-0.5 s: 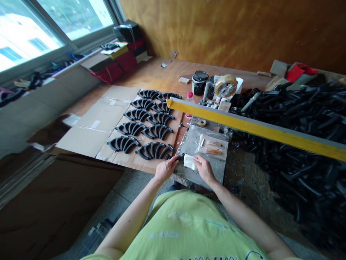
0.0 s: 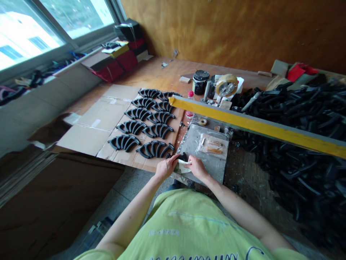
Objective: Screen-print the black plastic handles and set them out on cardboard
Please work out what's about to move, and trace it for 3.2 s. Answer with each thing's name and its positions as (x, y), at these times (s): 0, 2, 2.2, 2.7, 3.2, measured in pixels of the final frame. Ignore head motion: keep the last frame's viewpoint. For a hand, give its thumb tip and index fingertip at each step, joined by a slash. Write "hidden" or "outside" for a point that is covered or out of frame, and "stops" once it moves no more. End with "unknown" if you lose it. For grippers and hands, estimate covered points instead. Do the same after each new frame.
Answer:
cardboard sheet with rows of handles: (121, 125) (121, 125) (122, 133) (68, 122) (67, 111)
left hand: (178, 161)/(178, 155) (156, 170)/(157, 170) (150, 167)/(151, 166) (143, 158)/(145, 158) (139, 156)/(142, 157)

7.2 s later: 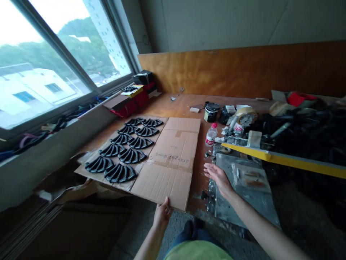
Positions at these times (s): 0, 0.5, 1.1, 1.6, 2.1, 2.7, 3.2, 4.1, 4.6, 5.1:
yellow-edged screen printing frame: (281, 160) (281, 160) (281, 160) (281, 160) (257, 180) (262, 200) (260, 200) (253, 198) (259, 199) (308, 163)
cardboard sheet with rows of handles: (149, 154) (157, 158) (158, 162) stops
small wooden squeegee: hidden (254, 140) (254, 140) (254, 140) (254, 140) (259, 154) (261, 162) (278, 188) (291, 177) (322, 155)
black plastic handle: hidden hidden (340, 208) (250, 176) hidden hidden hidden hidden hidden (253, 176)
left hand: (169, 197)/(165, 199) (181, 212)/(179, 211) (184, 206)/(183, 211) (217, 164)/(214, 170) (234, 164)/(234, 163) (233, 182)/(227, 176) (232, 184)/(226, 177) (227, 185)/(219, 176) (231, 186)/(221, 175) (240, 149)/(236, 146)
right hand: (208, 168)/(206, 165) (296, 215)/(290, 209) (341, 213)/(338, 208) (255, 181)/(247, 177) (294, 171)/(285, 166) (254, 157)/(256, 155) (258, 163)/(253, 161) (258, 183)/(254, 184) (253, 172)/(249, 165) (267, 177)/(265, 171)

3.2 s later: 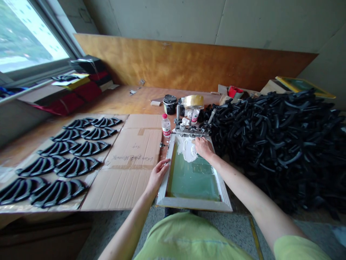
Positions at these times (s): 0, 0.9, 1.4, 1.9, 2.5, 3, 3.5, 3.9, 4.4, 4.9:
yellow-edged screen printing frame: (193, 173) (192, 173) (193, 173) (207, 135) (204, 136) (204, 136) (195, 170) (192, 172) (192, 173) (196, 170)
small wooden squeegee: (195, 143) (193, 159) (194, 148) (205, 126) (205, 126) (205, 126) (205, 126) (196, 141) (192, 153) (192, 128)
black plastic handle: hidden hidden hidden (194, 156) (146, 170) (145, 180) stops
black plastic handle: hidden hidden hidden hidden (216, 156) (195, 157) hidden hidden hidden hidden
left hand: (169, 165)/(170, 161) (170, 168)/(168, 162) (170, 167)/(168, 161) (163, 131)/(168, 130) (153, 173)/(151, 182) (156, 141)/(159, 147) (165, 156)/(169, 156) (170, 169)/(167, 163) (170, 169)/(168, 164) (165, 158)/(168, 156)
right hand: (198, 145)/(196, 144) (195, 160)/(193, 162) (192, 152)/(189, 147) (206, 155)/(205, 150) (216, 158)/(215, 158) (200, 161)/(197, 159) (217, 149)/(212, 145) (194, 144)/(193, 143) (195, 156)/(192, 157) (204, 131)/(204, 125)

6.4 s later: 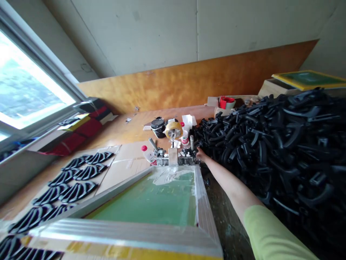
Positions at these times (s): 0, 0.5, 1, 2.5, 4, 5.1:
yellow-edged screen printing frame: (154, 202) (149, 209) (141, 219) stops
black plastic handle: hidden hidden (151, 234) (151, 234) (156, 231) (167, 232)

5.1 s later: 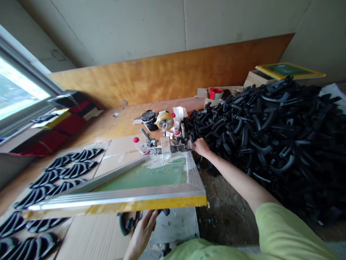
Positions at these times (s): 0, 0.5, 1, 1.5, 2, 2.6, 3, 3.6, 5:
yellow-edged screen printing frame: (143, 184) (143, 184) (143, 184) (144, 207) (166, 207) (169, 204) (171, 202) (172, 203) (182, 152)
small wooden squeegee: (165, 145) (165, 145) (165, 145) (165, 145) (169, 161) (163, 167) (162, 192) (158, 162) (150, 153)
black plastic handle: (163, 212) (180, 198) (168, 184) hidden hidden hidden hidden hidden hidden
left hand: (157, 211)/(160, 211) (186, 195)/(189, 188) (130, 207)/(138, 201) (99, 194)/(119, 188) (137, 209)/(141, 195) (139, 209)/(142, 196) (139, 209)/(142, 197) (130, 211)/(136, 196) unknown
right hand: (196, 147)/(194, 148) (215, 174)/(218, 163) (175, 184)/(171, 182) unknown

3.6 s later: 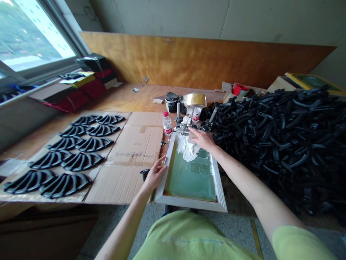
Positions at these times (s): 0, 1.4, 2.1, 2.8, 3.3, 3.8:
yellow-edged screen printing frame: (191, 172) (202, 135) (216, 133) (208, 140) (191, 171) (190, 171)
small wooden squeegee: (192, 134) (194, 123) (194, 123) (194, 123) (194, 123) (191, 159)
black plastic handle: hidden (239, 152) (191, 154) (188, 155) hidden hidden
right hand: (194, 139)/(191, 130) (241, 158)/(238, 157) (192, 153)/(188, 149) (192, 160)/(187, 154) (202, 138)/(202, 128) (196, 157)/(192, 159)

